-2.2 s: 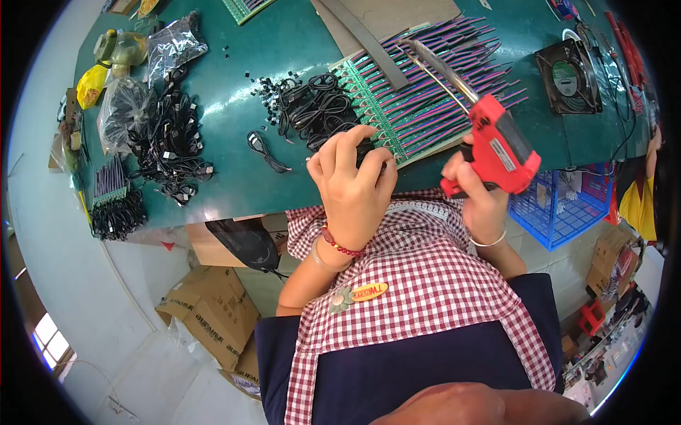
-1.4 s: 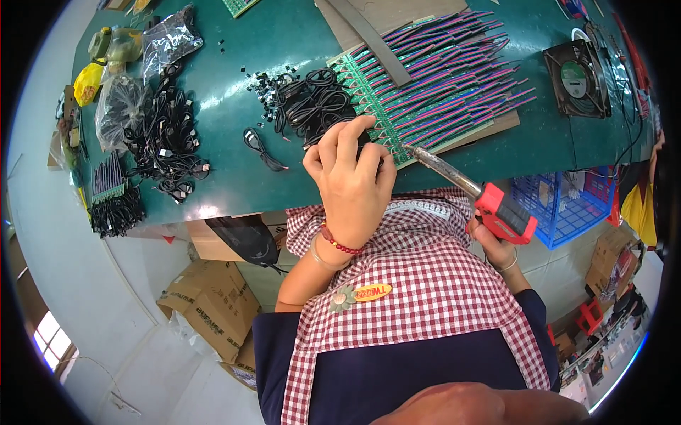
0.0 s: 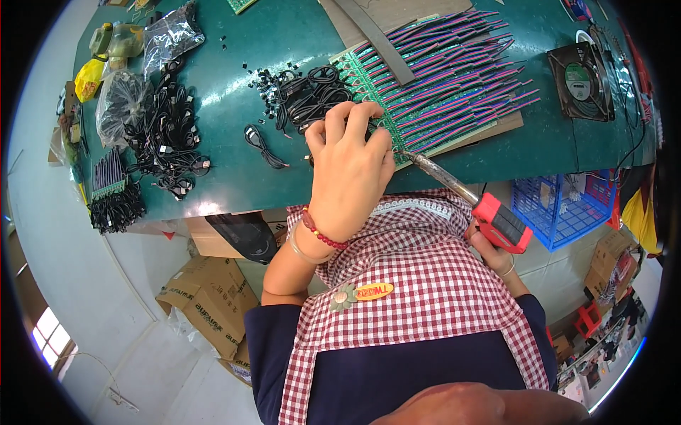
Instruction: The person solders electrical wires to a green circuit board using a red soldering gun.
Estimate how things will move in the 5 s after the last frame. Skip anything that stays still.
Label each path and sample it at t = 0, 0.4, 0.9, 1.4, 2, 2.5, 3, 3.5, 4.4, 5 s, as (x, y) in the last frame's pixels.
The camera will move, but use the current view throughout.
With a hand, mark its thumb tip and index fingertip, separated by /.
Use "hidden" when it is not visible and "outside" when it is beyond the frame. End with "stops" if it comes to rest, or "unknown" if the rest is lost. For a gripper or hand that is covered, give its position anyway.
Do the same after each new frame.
red soldering gun: (493, 216) (496, 218) (499, 220) (505, 216) (536, 189) (479, 153) (471, 162) (474, 164) (460, 154) (461, 146)
coiled black USB cable: (263, 147) (263, 147) (263, 147) (263, 147) (251, 141) (355, 166) (371, 178) (394, 218) (386, 187) (388, 197)
left hand: (382, 150)/(380, 144) (385, 148)/(383, 143) (385, 148)/(387, 143) (385, 150)/(386, 143) (258, 148)/(244, 136) (348, 170)/(344, 121) (351, 181)/(332, 155) (411, 221)/(407, 200) (403, 185)/(403, 189) (404, 191)/(399, 181)
right hand: (470, 238)/(471, 229) (470, 241)/(471, 232) (471, 241)/(472, 234) (479, 238)/(480, 215) (510, 212)/(508, 183) (432, 198)/(441, 152) (413, 206)/(428, 160) (425, 222)/(424, 201) (421, 190)/(428, 160) (423, 188)/(425, 169)

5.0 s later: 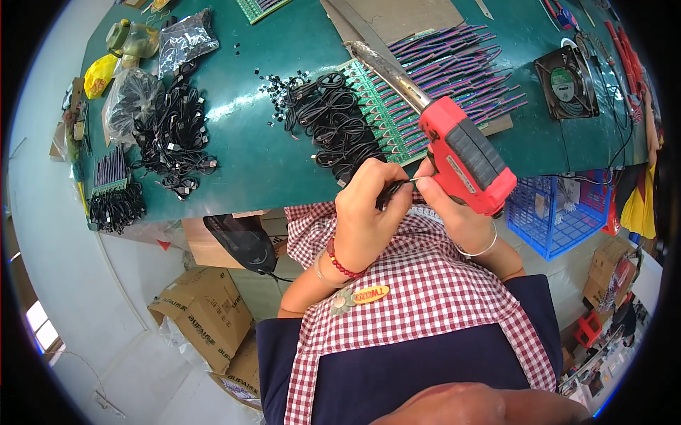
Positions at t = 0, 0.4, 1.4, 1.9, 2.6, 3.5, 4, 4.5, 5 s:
red soldering gun: (455, 142) (466, 140) (460, 134) (491, 155) (491, 220) (493, 224) stops
left hand: (404, 187)/(399, 177) (413, 186)/(409, 182) (407, 185)/(402, 180) (386, 168)/(384, 164) (386, 163)/(383, 157) stops
right hand: (422, 184)/(423, 165) (423, 185)/(427, 148) (422, 174)/(427, 147) (455, 184)/(462, 157) (469, 242)/(471, 233) (470, 247)/(471, 240) stops

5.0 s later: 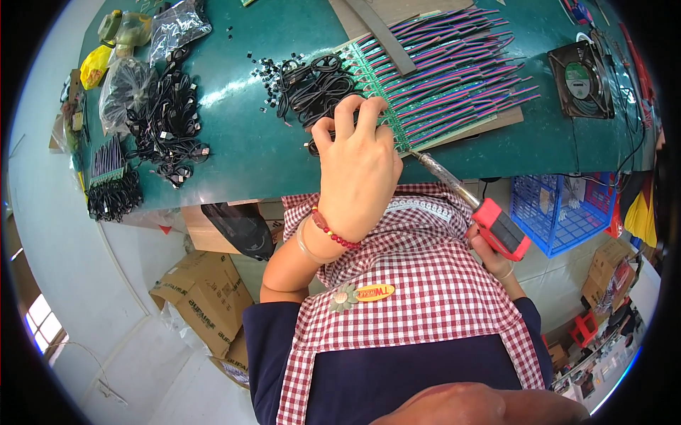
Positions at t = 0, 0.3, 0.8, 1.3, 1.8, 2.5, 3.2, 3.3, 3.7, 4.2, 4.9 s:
red soldering gun: (493, 222) (502, 224) (502, 222) (634, 212) (619, 94) (614, 89) stops
green circuit board with purple wires and black cables: (403, 87) (403, 87) (403, 87) (403, 87) (403, 87) (402, 86) (403, 84) (405, 80) (401, 72) (156, 144) (107, 183)
green circuit board with purple wires: hidden hidden hidden hidden hidden hidden hidden hidden hidden (447, 69) (434, 84)
long flat gray metal bar: (381, 30) (381, 30) (381, 30) (381, 30) (381, 30) outside outside stops
right hand: (469, 242)/(470, 234) (476, 243)/(476, 235) (471, 243)/(473, 226) (637, 223)/(632, 186) (620, 93)/(613, 87) (368, 43)/(391, 28) (382, 69)/(381, 33) (386, 70)/(392, 36) (383, 68)/(395, 32) (396, 34)/(385, 24) (381, 48)/(372, 37)

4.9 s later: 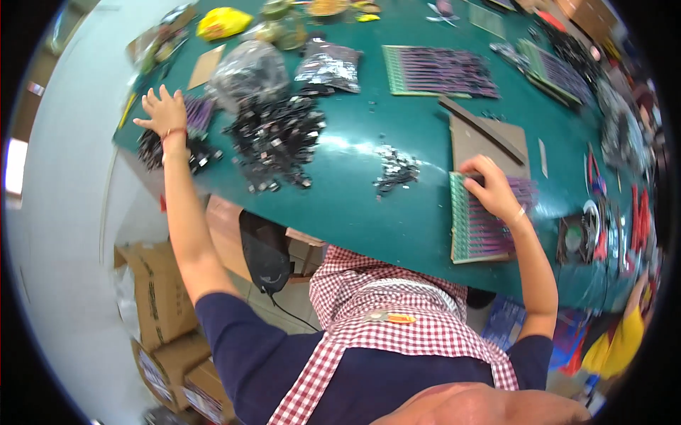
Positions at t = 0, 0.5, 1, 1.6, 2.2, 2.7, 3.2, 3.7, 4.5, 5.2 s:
red soldering gun: (601, 242) (601, 242) (601, 242) (601, 242) (601, 242) (601, 242) (606, 256) (635, 292) (509, 192) (501, 208)
long flat gray metal bar: (484, 130) (484, 130) (481, 128) (476, 142) stops
coiled black USB cable: (396, 178) (396, 178) (396, 178) (396, 178) (408, 176) (382, 178) (355, 180) stops
left hand: (176, 92)/(163, 87) (458, 212)/(446, 172) (456, 213)/(441, 172) (456, 212)/(439, 170) (404, 175)/(405, 167) (390, 122)/(378, 99) (396, 149)/(397, 139) (391, 136)/(390, 136) (458, 221)/(463, 217) (451, 243)/(449, 240)
right hand: (469, 182)/(468, 173) (468, 183)/(467, 173) (499, 145)/(501, 137) (506, 176)/(511, 167) (590, 276)/(587, 282) (592, 252)/(593, 265) (595, 261)/(592, 264) (611, 304)/(607, 298) (480, 229)/(491, 208) (465, 242)/(467, 238)

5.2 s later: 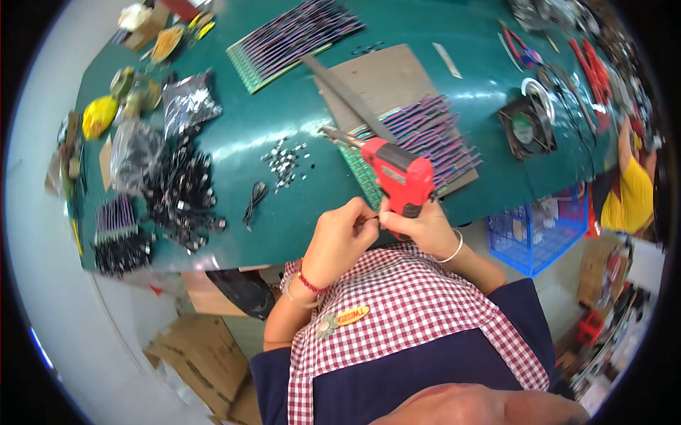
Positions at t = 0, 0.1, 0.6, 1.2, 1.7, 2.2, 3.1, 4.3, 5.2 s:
red soldering gun: (396, 170) (404, 161) (438, 160) (431, 163) (431, 163) (432, 164) (439, 165) (460, 155) (414, 170)
left hand: (371, 220)/(367, 219) (360, 206)/(357, 207) (337, 156)/(335, 160) stops
right hand: (384, 215)/(386, 207) (395, 203)/(394, 181) (439, 186)/(425, 176) (431, 188)/(422, 181) (431, 191)/(427, 189) (432, 192)/(426, 188) (436, 192)/(428, 184) (455, 183)/(443, 171) (405, 213)/(404, 198)

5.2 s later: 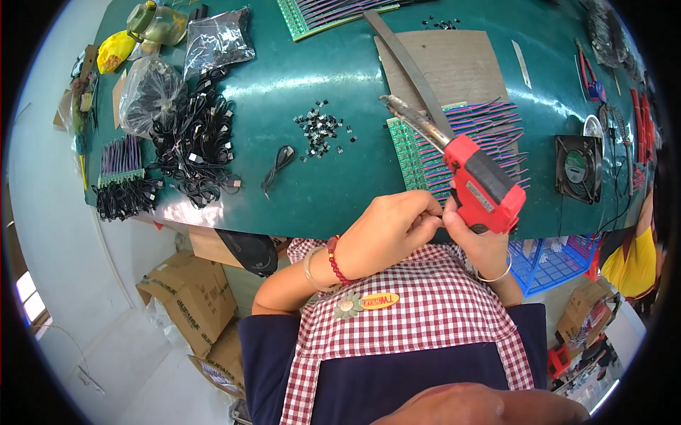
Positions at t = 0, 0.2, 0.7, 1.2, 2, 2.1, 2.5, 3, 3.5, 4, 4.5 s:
red soldering gun: (476, 177) (473, 174) (495, 183) (489, 181) (496, 182) (496, 182) (490, 180) (491, 178) (488, 179) (492, 181) (501, 183)
left hand: (434, 226)/(433, 215) (421, 202)/(419, 200) (388, 136)/(383, 144) stops
right hand: (449, 216)/(452, 200) (449, 212)/(453, 182) (478, 208)/(473, 189) (473, 207)/(470, 192) (478, 208)/(475, 192) (478, 208)/(475, 190) (474, 206)/(472, 191) (473, 207)/(472, 192) (471, 208)/(473, 199) (475, 208)/(474, 192) (481, 210)/(480, 194)

